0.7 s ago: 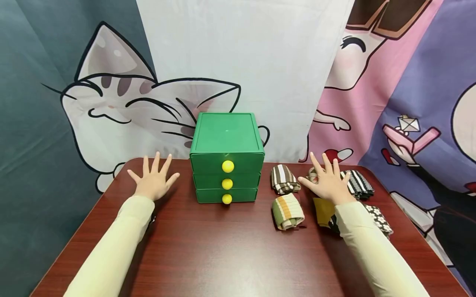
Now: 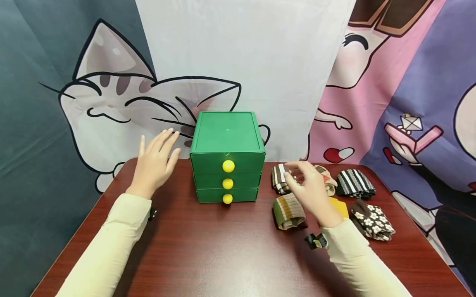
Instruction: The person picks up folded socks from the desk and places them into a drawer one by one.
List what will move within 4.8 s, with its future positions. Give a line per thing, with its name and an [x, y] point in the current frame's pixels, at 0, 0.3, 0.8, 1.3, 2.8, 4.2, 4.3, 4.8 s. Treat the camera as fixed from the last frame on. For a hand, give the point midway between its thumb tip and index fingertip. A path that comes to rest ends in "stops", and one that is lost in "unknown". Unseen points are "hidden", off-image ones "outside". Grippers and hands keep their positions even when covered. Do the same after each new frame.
green top drawer with yellow knob: [228, 163] [228, 163] [228, 163] [228, 164] [227, 197] [229, 211] stops
left hand: [176, 141] [190, 138] [194, 137] stops
right hand: [286, 170] [257, 175] [230, 171] [225, 170] [224, 213] [276, 217] [285, 207] [294, 173]

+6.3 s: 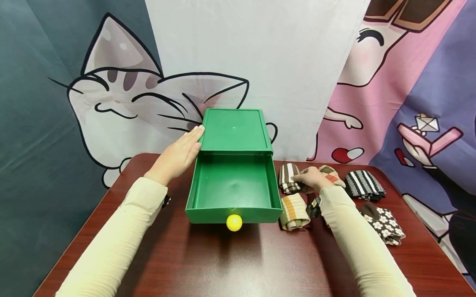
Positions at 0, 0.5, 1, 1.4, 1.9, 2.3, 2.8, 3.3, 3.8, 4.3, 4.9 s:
brown and white striped folded socks: [290, 178] [293, 169] [296, 162] [298, 158] [304, 147] [290, 145] [253, 157] [232, 176] [220, 181] [215, 186] [213, 186]
right hand: [293, 180] [296, 170] [300, 162] [305, 156] [313, 147] [301, 143] [261, 152] [238, 170] [228, 175] [224, 181] [229, 177]

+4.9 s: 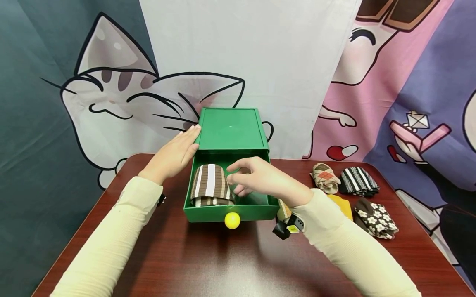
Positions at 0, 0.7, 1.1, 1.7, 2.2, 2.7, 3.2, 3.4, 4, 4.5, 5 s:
cream, green and orange striped folded socks: [284, 211] [284, 211] [284, 211] [284, 211] [291, 208] [291, 209] [290, 207] [291, 205] [295, 188] [302, 175] [302, 163]
right hand: [226, 175] [277, 165] [298, 173] [303, 194] [300, 203] [299, 203] [297, 201] [297, 199] [305, 181] [311, 167] [313, 154]

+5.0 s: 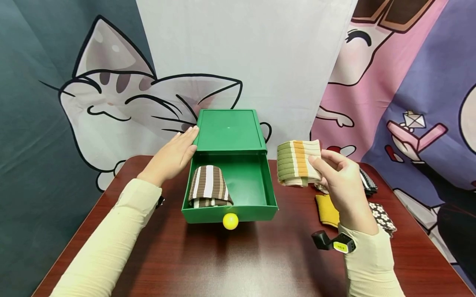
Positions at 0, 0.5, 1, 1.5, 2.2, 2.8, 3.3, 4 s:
cream, green and orange striped folded socks: [298, 163] [277, 159] [249, 165] [240, 175] [241, 181] stops
right hand: [310, 154] [288, 149] [257, 155] [248, 170] [250, 171] [259, 173] [243, 225] [229, 227]

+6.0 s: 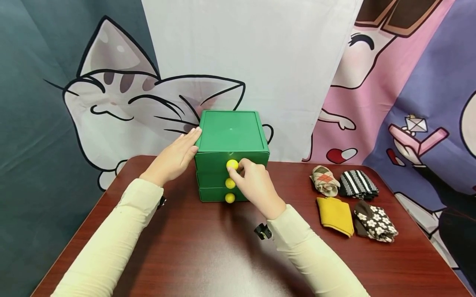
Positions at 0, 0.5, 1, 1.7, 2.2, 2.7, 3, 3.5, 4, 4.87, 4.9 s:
green middle drawer with yellow knob: [229, 181] [229, 181] [229, 181] [230, 180] [230, 184] [231, 191] [231, 200] [232, 208] [232, 217] stops
right hand: [232, 172] [231, 171] [236, 182] [228, 188] [230, 193] [232, 207] [232, 217] [235, 227] [236, 239] [251, 227] [254, 224]

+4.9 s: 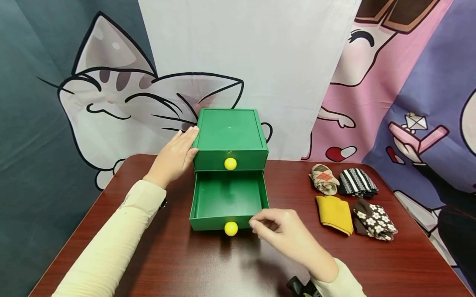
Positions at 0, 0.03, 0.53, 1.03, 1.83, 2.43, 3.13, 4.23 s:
beige argyle folded socks: [324, 179] [324, 179] [324, 179] [324, 179] [321, 178] [318, 178] [315, 174] [303, 164]
right hand: [250, 227] [253, 224] [291, 185] [316, 168] [325, 179] [321, 181] [316, 175] [304, 164]

